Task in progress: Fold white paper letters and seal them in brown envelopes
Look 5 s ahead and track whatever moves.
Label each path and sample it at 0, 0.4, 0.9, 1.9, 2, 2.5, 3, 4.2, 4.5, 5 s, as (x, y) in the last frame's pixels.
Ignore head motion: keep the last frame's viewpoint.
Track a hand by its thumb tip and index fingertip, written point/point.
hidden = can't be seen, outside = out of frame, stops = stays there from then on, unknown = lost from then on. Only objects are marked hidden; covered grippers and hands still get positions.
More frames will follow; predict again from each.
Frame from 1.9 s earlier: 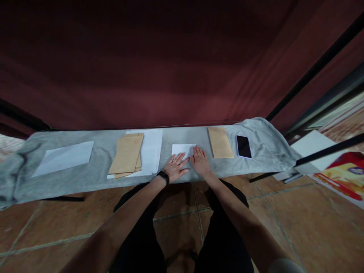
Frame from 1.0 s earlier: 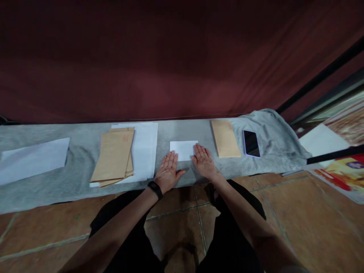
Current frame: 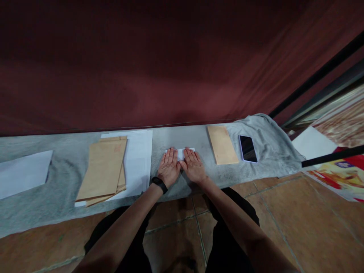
left hand: (178, 163)/(176, 151) (177, 163)/(170, 150) (177, 164)/(172, 151) (176, 169)/(169, 155) (176, 169)/(170, 155) (179, 167)/(178, 155) (180, 165)/(172, 152) (183, 168)/(182, 155) stops
right hand: (181, 162)/(184, 151) (186, 160)/(191, 149) (187, 160)/(192, 149) (190, 165)/(193, 153) (190, 164)/(193, 153) (181, 166)/(183, 154) (186, 163)/(190, 150) (182, 165)/(181, 154) (179, 166)/(180, 154) (182, 164)/(183, 152)

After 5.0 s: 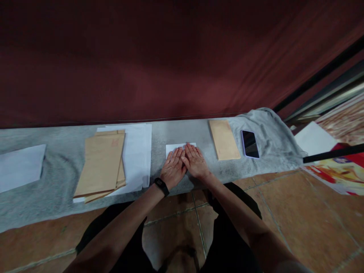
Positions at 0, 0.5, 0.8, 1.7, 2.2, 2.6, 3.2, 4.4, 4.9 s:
left hand: (185, 165)/(185, 152) (185, 164)/(179, 150) (181, 161)/(172, 147) (170, 166)/(179, 159) (171, 163)/(178, 158) (172, 147)/(171, 144) (171, 150)/(171, 137) (177, 157)/(174, 144) (168, 153)/(174, 146)
right hand: (183, 159)/(184, 147) (187, 157)/(191, 145) (190, 157)/(194, 145) (198, 153)/(195, 145) (201, 153)/(194, 146) (196, 149)/(193, 152) (196, 149)/(197, 149) (186, 157)/(190, 145) (172, 166)/(170, 155)

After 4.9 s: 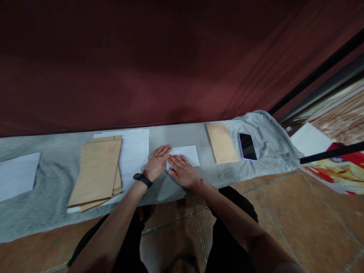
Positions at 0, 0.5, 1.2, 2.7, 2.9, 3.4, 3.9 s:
left hand: (166, 158)/(172, 150) (166, 158)/(171, 149) (181, 161)/(179, 149) (181, 170)/(183, 156) (179, 170)/(178, 156) (177, 169)/(170, 155) (190, 183)/(189, 169)
right hand: (170, 171)/(168, 160) (168, 187)/(164, 174) (183, 160)/(185, 149) (179, 168)/(181, 154) (182, 168)/(185, 154) (188, 165)/(194, 152) (176, 166)/(172, 159)

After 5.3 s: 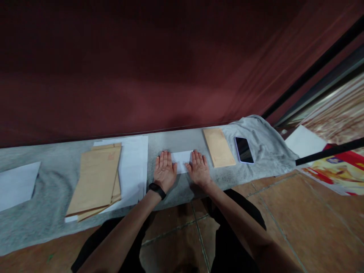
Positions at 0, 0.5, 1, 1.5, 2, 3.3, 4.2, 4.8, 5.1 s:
left hand: (175, 165)/(170, 154) (188, 173)/(189, 162) (191, 181)/(191, 166) (181, 170)/(175, 157) (182, 170)/(182, 158) (174, 167)/(165, 155) (176, 169)/(171, 157) (171, 167)/(166, 155) (181, 170)/(181, 158)
right hand: (186, 164)/(193, 153) (191, 165)/(193, 154) (194, 167)/(192, 156) (197, 168)/(192, 158) (186, 168)/(183, 159) (189, 163)/(193, 152) (183, 169)/(186, 156) (188, 166)/(192, 155) (186, 167)/(185, 157)

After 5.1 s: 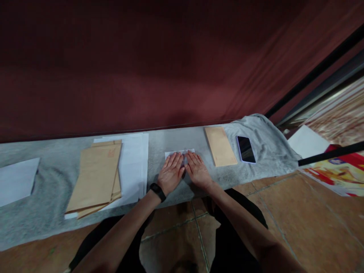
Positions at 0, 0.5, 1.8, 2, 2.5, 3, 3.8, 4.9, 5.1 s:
folded white paper letter: (181, 161) (180, 161) (181, 161) (181, 162) (180, 160) (184, 157) (184, 166) (185, 164) (185, 167)
left hand: (181, 168)/(181, 157) (181, 167)/(180, 154) (173, 160)/(173, 151) (174, 159)/(173, 153) (172, 153)/(169, 154) (179, 157)/(178, 156) (175, 160)/(173, 160) (172, 168)/(170, 165) (177, 182)/(178, 175)
right hand: (187, 166)/(186, 155) (185, 167)/(188, 155) (188, 166)/(192, 153) (188, 165)/(191, 153) (178, 177)/(177, 158) (189, 154)/(188, 153) (189, 158)/(188, 156) (184, 168)/(185, 157) (184, 169)/(185, 158)

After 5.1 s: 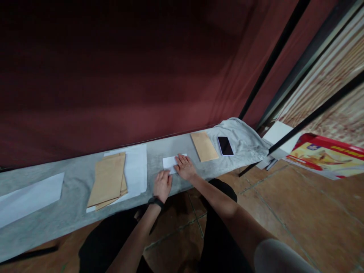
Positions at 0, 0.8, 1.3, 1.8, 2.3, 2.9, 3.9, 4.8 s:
left hand: (170, 176)/(171, 171) (171, 167)/(166, 160) (169, 172)/(164, 164) (169, 175)/(165, 166) (170, 176)/(165, 167) (177, 161)/(175, 155) (177, 169)/(174, 162) (168, 178)/(173, 172)
right hand: (175, 166)/(176, 158) (178, 164)/(178, 157) (180, 165)/(182, 156) (181, 166)/(182, 158) (182, 167)/(182, 158) (178, 163)/(176, 158) (178, 166)/(177, 160) (179, 174)/(179, 164)

